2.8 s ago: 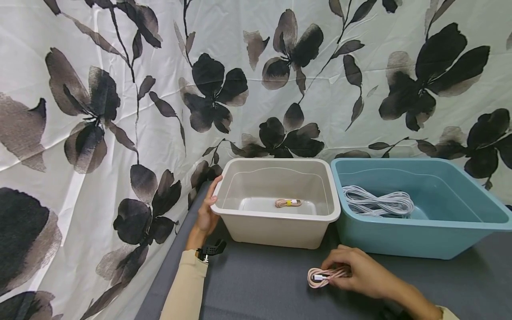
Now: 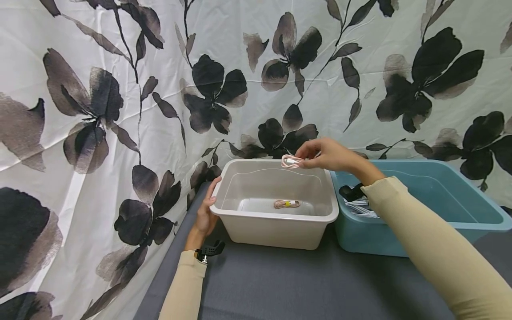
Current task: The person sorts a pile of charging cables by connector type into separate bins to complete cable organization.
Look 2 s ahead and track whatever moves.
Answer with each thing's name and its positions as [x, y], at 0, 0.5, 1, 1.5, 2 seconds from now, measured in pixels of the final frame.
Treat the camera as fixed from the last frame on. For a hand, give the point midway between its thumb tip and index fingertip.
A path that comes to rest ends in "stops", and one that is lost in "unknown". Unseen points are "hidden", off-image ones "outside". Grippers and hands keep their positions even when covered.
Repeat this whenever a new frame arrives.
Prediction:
coiled pink charging cable: [294, 162] [290, 161] [294, 172] [294, 212] [294, 212]
right hand: [304, 163] [299, 162] [298, 163] [304, 161] [323, 169]

